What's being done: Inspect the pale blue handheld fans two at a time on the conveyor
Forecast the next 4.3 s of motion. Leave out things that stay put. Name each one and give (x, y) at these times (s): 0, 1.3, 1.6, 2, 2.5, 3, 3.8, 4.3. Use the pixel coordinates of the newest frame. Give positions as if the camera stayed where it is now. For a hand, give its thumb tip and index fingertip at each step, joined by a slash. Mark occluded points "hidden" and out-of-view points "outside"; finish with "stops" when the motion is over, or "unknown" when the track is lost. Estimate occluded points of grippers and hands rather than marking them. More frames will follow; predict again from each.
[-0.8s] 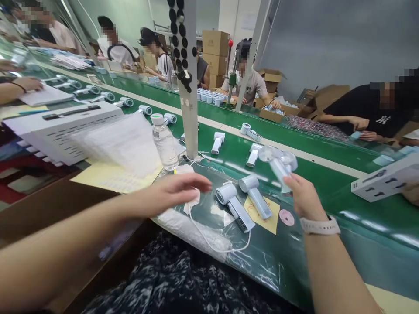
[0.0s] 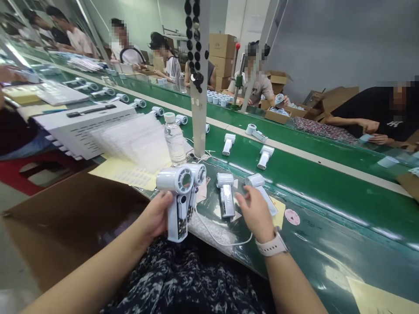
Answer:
pale blue handheld fan: (194, 185) (214, 188) (220, 190) (217, 180) (269, 209) (258, 210) (251, 218) (256, 218)
pale blue handheld fan: (177, 199) (191, 194) (198, 199) (193, 187) (212, 184) (222, 202) (217, 195) (222, 205)
white charging cable: (221, 244) (203, 255) (202, 260) (211, 259) (218, 242) stops
left hand: (173, 193)/(186, 188) (167, 187)/(204, 199) (174, 194)/(210, 202) (173, 178)/(208, 181) (211, 182)/(225, 181) (230, 221)/(230, 206) (224, 205)/(224, 196) (228, 216)/(227, 210)
right hand: (238, 198)/(240, 195) (218, 225)/(217, 247) (223, 225)/(220, 250) (232, 226)/(229, 244) (247, 225)/(251, 209) (248, 223)/(245, 210) (245, 222)/(238, 220) (249, 222)/(241, 220)

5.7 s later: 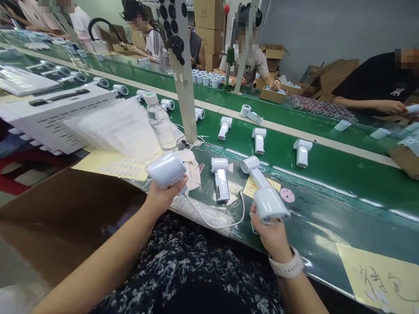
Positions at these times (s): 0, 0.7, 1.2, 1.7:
pale blue handheld fan: hidden (249, 222) (251, 221) (257, 215)
pale blue handheld fan: (168, 171) (220, 211) (221, 209) (225, 207)
left hand: (192, 180)/(184, 176) (216, 197)/(235, 216) (227, 203)/(235, 213) (229, 212)/(236, 208)

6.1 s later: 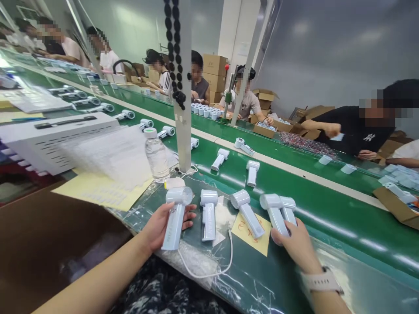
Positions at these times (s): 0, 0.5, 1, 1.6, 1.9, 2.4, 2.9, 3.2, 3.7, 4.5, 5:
pale blue handheld fan: (175, 215) (109, 240) (100, 300) (101, 237) (97, 245) (97, 251) (84, 267) (116, 249) (113, 259) (163, 263) (156, 263)
pale blue handheld fan: (275, 213) (194, 242) stops
pale blue handheld fan: (289, 212) (243, 236) stops
clear plastic bottle: (156, 156) (156, 156) (155, 163) (164, 281) (166, 292) (159, 173) (154, 170) stops
pale pink wiping cloth: (175, 183) (175, 183) (175, 183) (175, 183) (175, 183) (175, 183) (175, 183) (175, 183) (190, 207) (185, 277) (186, 265)
left hand: (183, 205)/(192, 204) (80, 246)/(136, 226) (90, 289)/(118, 303) (94, 232)/(124, 224) (86, 244)/(130, 228) (89, 234)/(122, 238) (87, 244)/(112, 249) (112, 231)/(136, 235) (99, 238)/(139, 250) (157, 237)/(190, 258) (150, 240)/(172, 266)
right hand: (275, 227)/(278, 223) (206, 217)/(210, 201) (140, 166)/(159, 152) (175, 235)/(158, 264) (179, 249)/(158, 286) (147, 174)/(168, 165) (143, 175)/(169, 159) (157, 186)/(165, 173) (186, 204)/(186, 210) (169, 286)/(143, 276) (167, 281)/(149, 276)

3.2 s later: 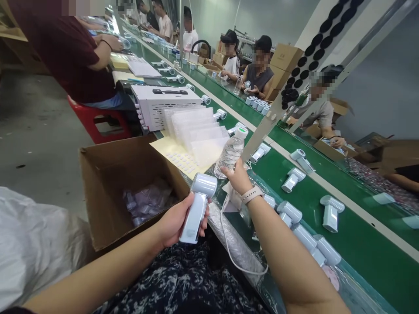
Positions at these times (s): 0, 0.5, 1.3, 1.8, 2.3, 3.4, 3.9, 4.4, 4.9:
pale blue handheld fan: (197, 206) (213, 218) (249, 242) (242, 238) (249, 234) (253, 241) (248, 241) (247, 242) (235, 236)
pale pink wiping cloth: (232, 199) (240, 196) (262, 263) (258, 251) (267, 254) (261, 278) (255, 275) (255, 275) (254, 279)
left hand: (196, 191)/(211, 202) (207, 196)/(230, 220) (253, 219)/(267, 249) (245, 218)/(248, 246) (246, 214)/(251, 254) (258, 244)/(265, 233) (251, 239)/(257, 235) (251, 237)/(253, 238) (224, 205)/(240, 270)
right hand: (223, 166)/(230, 157) (248, 194)/(246, 199) (257, 265)/(247, 247) (254, 260)/(246, 248) (269, 245)/(261, 246) (260, 252)/(259, 250) (253, 247)/(255, 248) (251, 249)/(251, 242) (251, 256)/(252, 252)

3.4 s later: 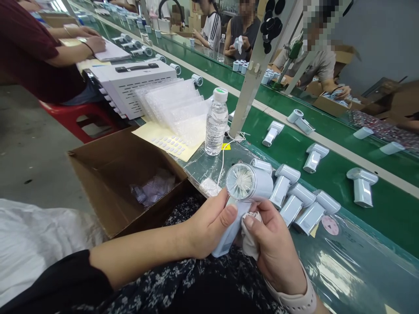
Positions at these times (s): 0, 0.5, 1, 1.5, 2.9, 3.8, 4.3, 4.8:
pale blue handheld fan: (239, 204) (234, 205) (235, 206) (221, 203) (231, 206) (217, 200) (225, 193) (272, 212)
pale pink wiping cloth: (249, 235) (245, 233) (246, 233) (244, 237) (247, 238) (251, 229) (245, 141) (245, 141)
left hand: (239, 205)/(253, 195) (233, 202)/(247, 199) (234, 200)/(243, 202) (209, 177)/(230, 231) (227, 205)/(243, 196) (214, 183)/(238, 205) (219, 199)/(234, 184) (273, 237)/(260, 201)
right hand: (245, 212)/(248, 211) (238, 209)/(244, 210) (236, 211)/(240, 205) (235, 218)/(238, 214) (235, 211)/(246, 220) (243, 201)/(248, 209) (250, 175)/(254, 163) unknown

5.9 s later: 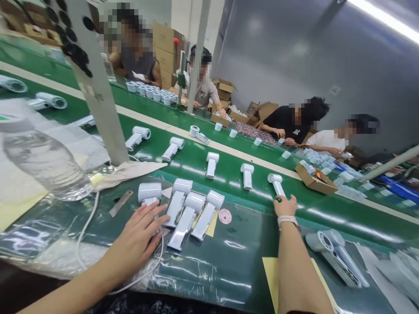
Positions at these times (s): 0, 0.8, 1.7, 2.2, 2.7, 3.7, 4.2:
pale blue handheld fan: (247, 175) (173, 199) (15, 248) (36, 248) (17, 251) (90, 230) (105, 246)
pale blue handheld fan: (277, 185) (190, 182) (66, 226) (81, 228) (72, 229) (160, 229) (169, 240)
white charging cable: (82, 257) (82, 257) outside outside outside outside outside
left hand: (161, 231)/(171, 220) (151, 230)/(164, 212) outside/(60, 238) outside/(78, 243) outside/(56, 244) (78, 237)/(115, 228) (100, 288)/(122, 250)
right hand: (277, 197)/(281, 195) (178, 223)/(189, 202) (94, 296)/(103, 295) (80, 302)/outside (82, 304)/outside (139, 255)/(152, 229) (153, 265)/(162, 237)

